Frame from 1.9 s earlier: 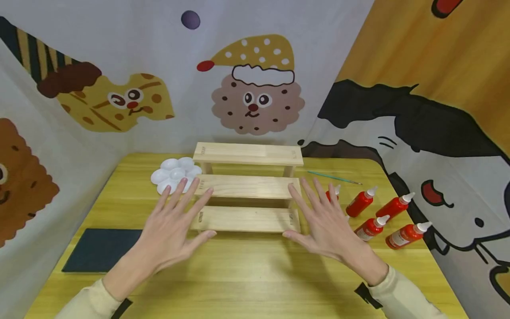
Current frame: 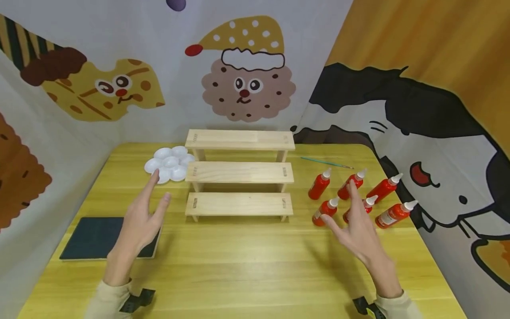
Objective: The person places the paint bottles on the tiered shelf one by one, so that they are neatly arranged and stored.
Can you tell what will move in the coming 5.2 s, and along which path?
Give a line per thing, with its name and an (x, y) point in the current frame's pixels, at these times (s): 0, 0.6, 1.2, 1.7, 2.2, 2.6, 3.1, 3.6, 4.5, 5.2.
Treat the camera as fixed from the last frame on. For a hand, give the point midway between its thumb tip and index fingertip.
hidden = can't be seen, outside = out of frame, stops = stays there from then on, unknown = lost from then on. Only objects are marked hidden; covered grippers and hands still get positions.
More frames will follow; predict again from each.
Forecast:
red paint bottle with white nozzle: (325, 212) (325, 212) (326, 212) (317, 195) (283, 152) (244, 129) (215, 119) (207, 121) stops
left hand: (165, 183) (189, 198) (193, 196) stops
right hand: (338, 199) (326, 216) (324, 217) (313, 199) (277, 157) (240, 133) (212, 125) (207, 125) (266, 140) (324, 152)

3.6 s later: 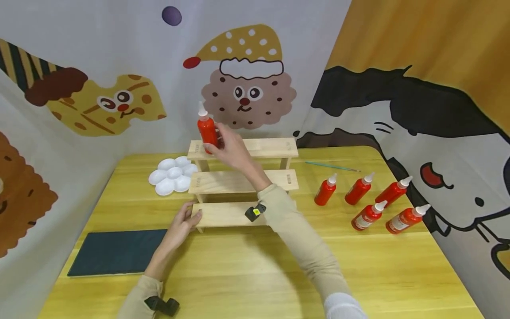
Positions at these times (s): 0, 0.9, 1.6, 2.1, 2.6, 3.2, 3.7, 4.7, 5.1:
red paint bottle with white nozzle: (368, 216) (368, 216) (368, 216) (368, 216) (368, 216) (365, 216) (356, 219) (328, 199) (311, 183)
right hand: (207, 135) (266, 149) (326, 159) (360, 183) (378, 200) (365, 218) (355, 224) (324, 200) (307, 184)

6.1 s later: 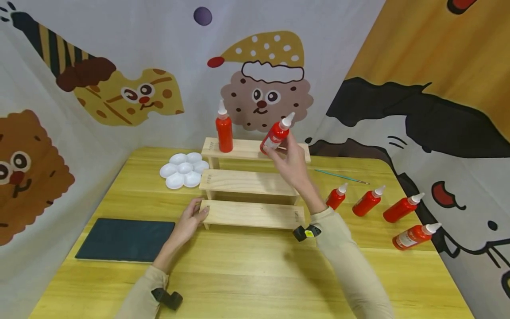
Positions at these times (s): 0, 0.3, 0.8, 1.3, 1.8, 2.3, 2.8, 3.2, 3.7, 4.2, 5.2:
red paint bottle with white nozzle: (277, 135) (264, 130) (258, 132) stops
right hand: (270, 140) (259, 137) (256, 137) (257, 137) (270, 140) (305, 150) (348, 164) (381, 175) (419, 192) (438, 210) (422, 235)

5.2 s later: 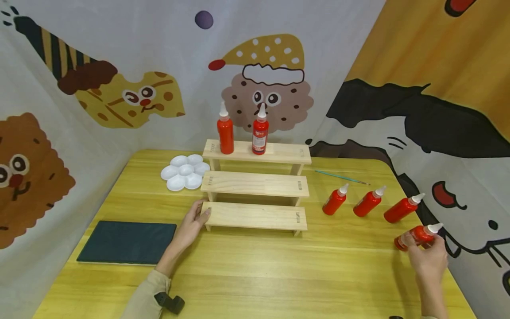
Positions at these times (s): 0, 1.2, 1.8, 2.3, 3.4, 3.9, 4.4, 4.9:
red paint bottle with white nozzle: (417, 237) (419, 228) (413, 203) (392, 172) (304, 131) (296, 135) stops
right hand: (423, 235) (420, 228) (408, 199) (384, 170) (304, 135) (294, 139) (293, 139) (318, 135)

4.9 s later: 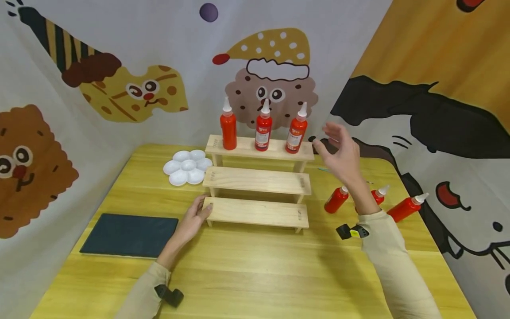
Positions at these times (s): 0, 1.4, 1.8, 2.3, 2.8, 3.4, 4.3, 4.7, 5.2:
red paint bottle with white nozzle: (336, 199) (336, 199) (339, 198) (338, 199) (337, 201) (341, 196) (335, 178) (303, 169) (257, 165)
right hand: (323, 133) (345, 186) (336, 198) (334, 204) (334, 206) (336, 201) (323, 181) (293, 173) (252, 172)

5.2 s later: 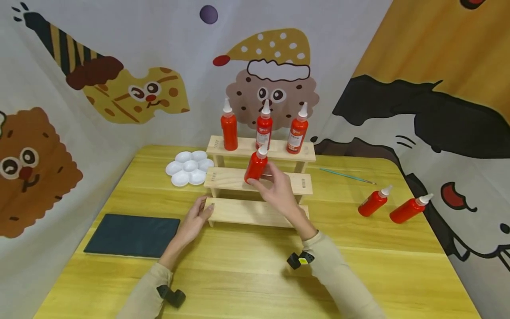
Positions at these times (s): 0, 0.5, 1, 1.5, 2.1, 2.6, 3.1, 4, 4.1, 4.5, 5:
red paint bottle with white nozzle: (257, 166) (229, 164) (222, 164) stops
right hand: (253, 173) (228, 172) (222, 171) (234, 175) (277, 174) (330, 167) (382, 174) (376, 202) (373, 204) stops

